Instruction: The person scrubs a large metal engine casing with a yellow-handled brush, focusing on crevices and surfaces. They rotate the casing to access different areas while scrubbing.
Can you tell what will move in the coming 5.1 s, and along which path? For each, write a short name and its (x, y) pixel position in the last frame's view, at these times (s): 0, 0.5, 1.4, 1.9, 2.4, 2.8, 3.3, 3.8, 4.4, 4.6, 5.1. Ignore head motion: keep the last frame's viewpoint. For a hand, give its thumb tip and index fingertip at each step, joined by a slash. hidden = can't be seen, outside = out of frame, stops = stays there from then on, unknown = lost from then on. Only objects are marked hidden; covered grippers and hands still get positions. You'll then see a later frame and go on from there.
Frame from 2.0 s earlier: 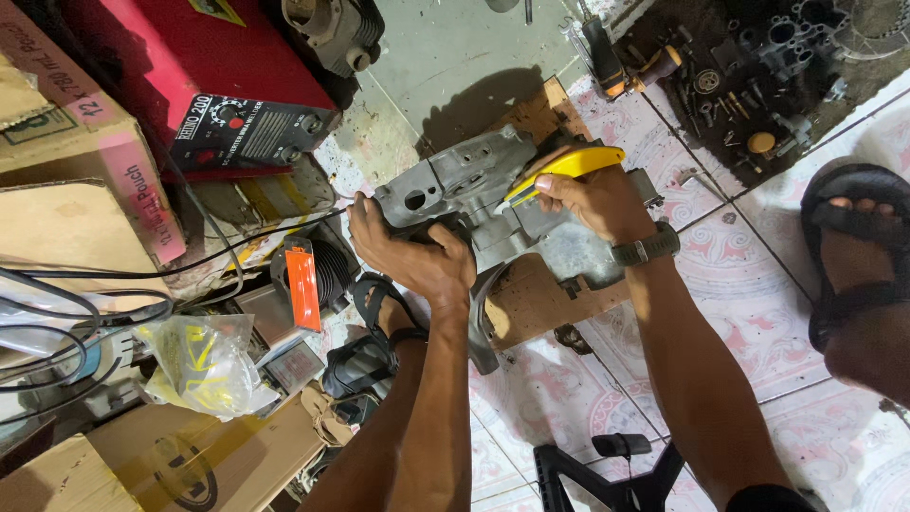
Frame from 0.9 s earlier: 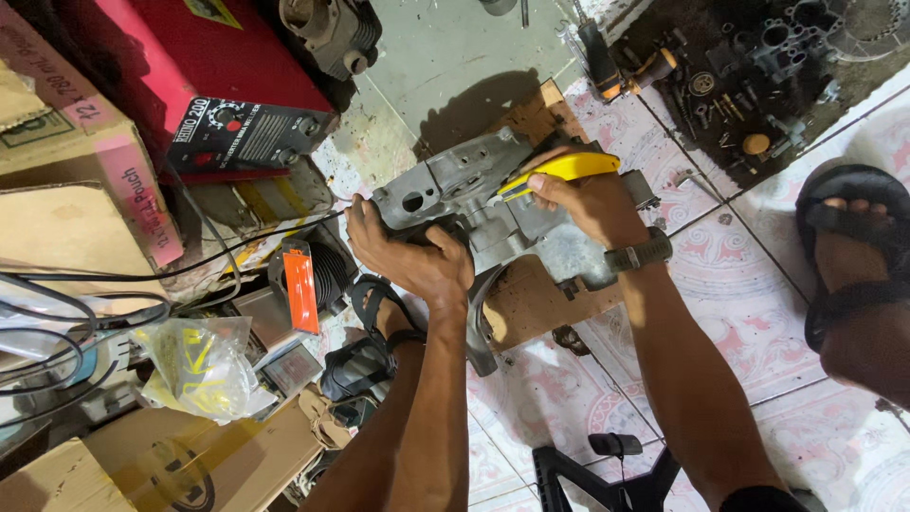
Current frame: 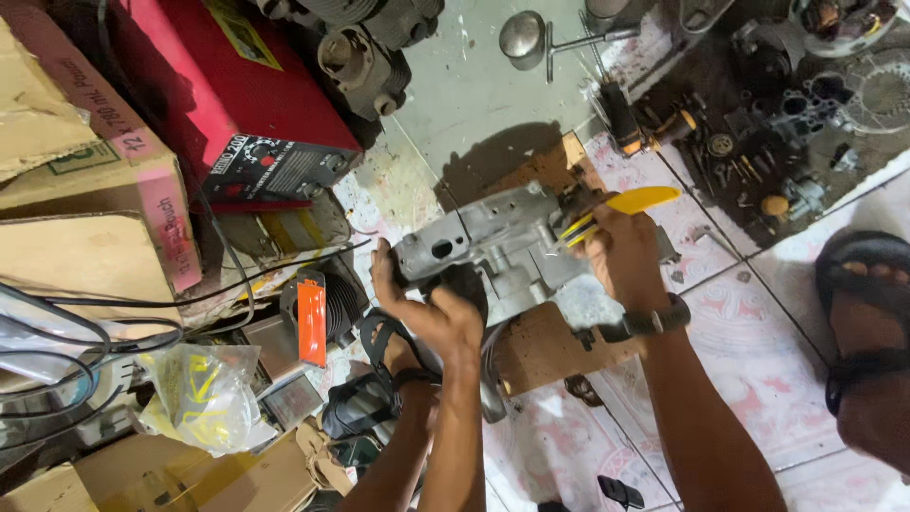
yellow utility knife: (623, 205) (622, 217) (619, 220) (573, 261) (543, 287) (537, 276) (524, 270) (524, 264) (503, 256) (509, 255) (529, 249)
left hand: (429, 291)/(377, 264) (545, 289)/(506, 258) (556, 319)/(486, 294) (529, 313)/(441, 296) (520, 289)/(456, 296) (525, 298)/(454, 297) stops
right hand: (594, 211)/(586, 213) (599, 211)/(596, 217) (589, 219)/(583, 231) (541, 260)/(546, 248) (505, 277)/(508, 266) (502, 275)/(503, 267) (491, 269)/(496, 266) (493, 275)/(499, 272) (491, 274)/(504, 263) (495, 277)/(504, 265) (499, 278)/(512, 264)

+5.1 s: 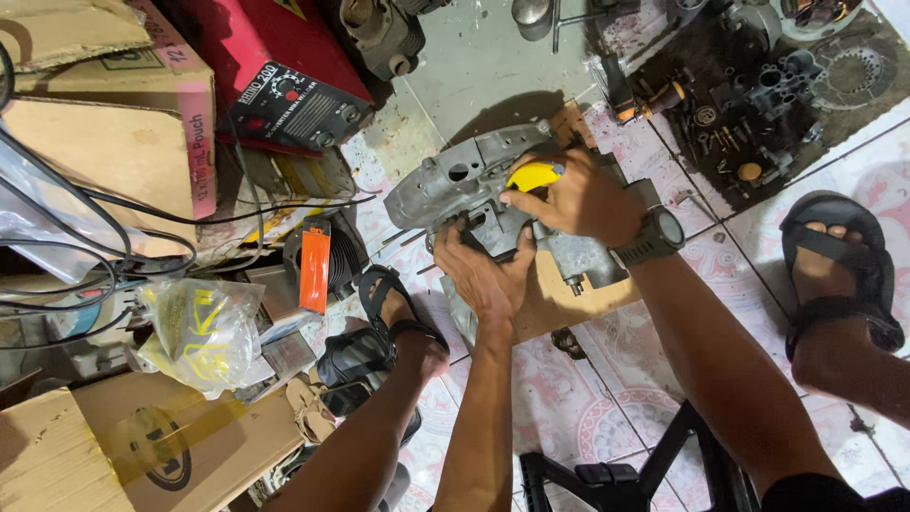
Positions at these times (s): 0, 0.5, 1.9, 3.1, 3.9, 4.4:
yellow utility knife: (532, 176) (522, 179) (641, 143) (617, 200) (600, 206) (587, 200)
large grey metal engine casing: (509, 208) (511, 208) (513, 209) (532, 211) (520, 207) (518, 210)
left hand: (529, 232)/(459, 221) (527, 233)/(459, 220) (527, 234)/(459, 221) (418, 191)/(375, 169) (423, 151)/(426, 178) (422, 151)/(426, 177)
right hand: (503, 202)/(516, 191) (508, 203)/(522, 191) (585, 152)/(589, 150) (586, 191)/(592, 177) (572, 189)/(571, 176) (562, 181)/(563, 170)

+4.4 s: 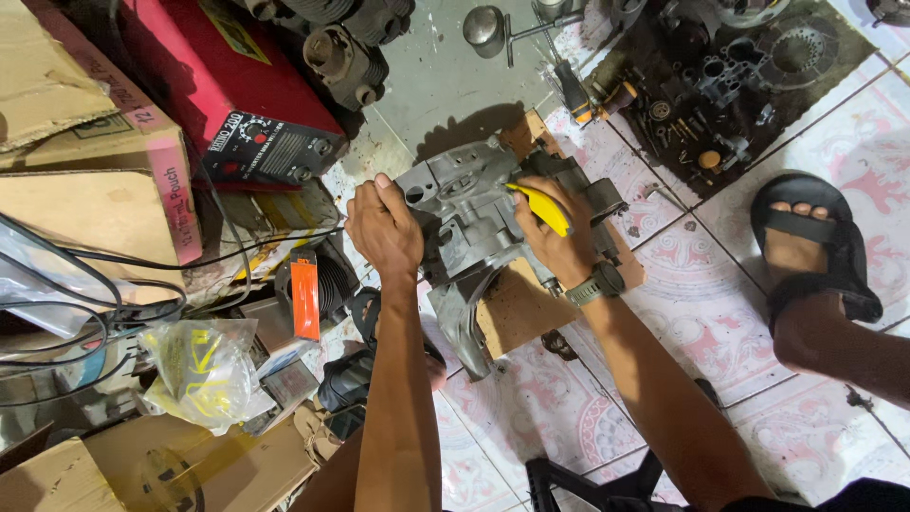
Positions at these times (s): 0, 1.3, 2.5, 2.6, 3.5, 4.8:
yellow utility knife: (543, 208) (544, 208) (546, 195) (543, 192) (548, 206) (620, 192)
left hand: (381, 179)/(391, 202) (380, 178)/(391, 201) (378, 178)/(391, 200) (378, 178)/(391, 201) (382, 178)/(391, 201) (544, 245)/(494, 199)
right hand: (516, 193)/(517, 182) (519, 192)/(519, 182) (518, 182)/(516, 176) (518, 181)/(518, 175) (519, 198)/(517, 188) (591, 180)/(592, 173)

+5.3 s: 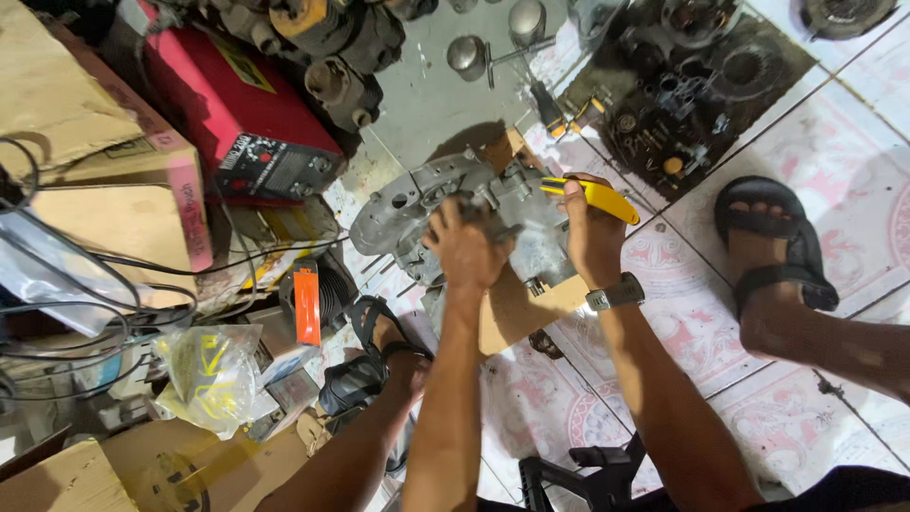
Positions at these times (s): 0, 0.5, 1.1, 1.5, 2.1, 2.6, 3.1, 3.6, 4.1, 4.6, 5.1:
yellow utility knife: (596, 195) (659, 168) (699, 188) (699, 181) (738, 208) (745, 208) (769, 204) (746, 202) (626, 230) (624, 268) (594, 244)
left hand: (510, 244)/(484, 213) (511, 251)/(485, 200) (555, 238)/(518, 191) (590, 284)/(579, 282) (578, 281)/(559, 243) (590, 263)/(573, 255) (597, 327)/(590, 328) (616, 349)/(611, 325) (609, 349)/(616, 331) (567, 309)/(560, 303) (529, 299)/(526, 291)
right hand: (572, 183)/(571, 179) (632, 153)/(621, 150) (671, 173)/(654, 168) (678, 169)/(668, 171) (724, 183)/(693, 184) (735, 183)/(685, 190) (764, 181)/(737, 184) (732, 183)/(706, 179) (590, 246)/(598, 232) (589, 275)/(587, 252) (570, 262)/(552, 215)

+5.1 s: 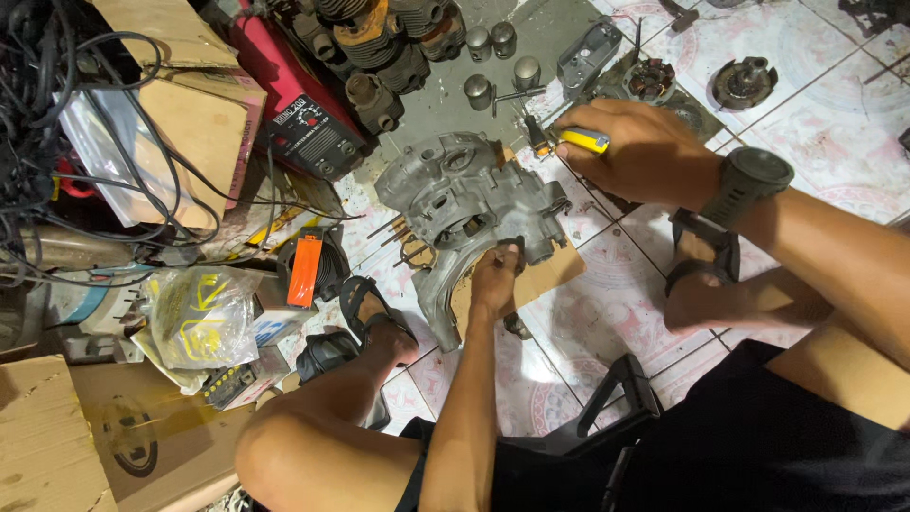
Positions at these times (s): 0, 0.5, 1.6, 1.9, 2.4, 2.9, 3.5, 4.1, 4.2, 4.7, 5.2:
yellow utility knife: (582, 139) (552, 61) (527, 161) (530, 164) (526, 162) (528, 157) (529, 152) (536, 165) stops
left hand: (517, 247)/(512, 252) (427, 165)/(402, 153) (454, 158)/(412, 136) stops
right hand: (567, 145)/(556, 125) (535, 65)/(534, 67) (504, 144)/(507, 139) (505, 150)/(506, 144) (503, 147)/(503, 142) (502, 142)/(503, 137) (502, 138)/(501, 134) (509, 151)/(508, 146) (509, 150)/(509, 144) stops

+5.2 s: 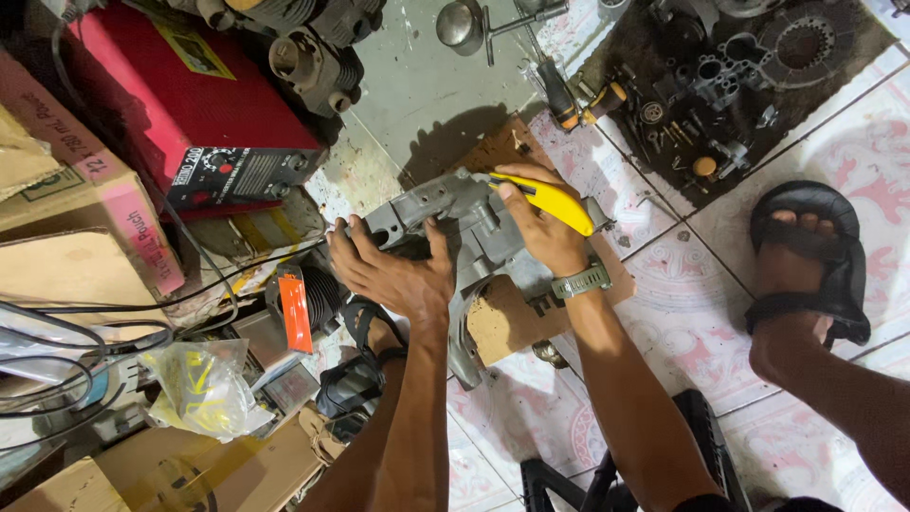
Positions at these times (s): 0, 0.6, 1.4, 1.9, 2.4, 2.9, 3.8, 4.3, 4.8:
yellow utility knife: (550, 201) (547, 204) (533, 220) (538, 213) (542, 214) (535, 214) (525, 206) (530, 202) (518, 212)
right hand: (507, 182)/(505, 167) (501, 185)/(506, 166) (494, 198)/(498, 176) (497, 193)/(500, 175) (501, 192)/(503, 176) (496, 192)/(498, 175) (481, 188)/(482, 168) (485, 186)/(484, 167) (475, 188)/(477, 167)

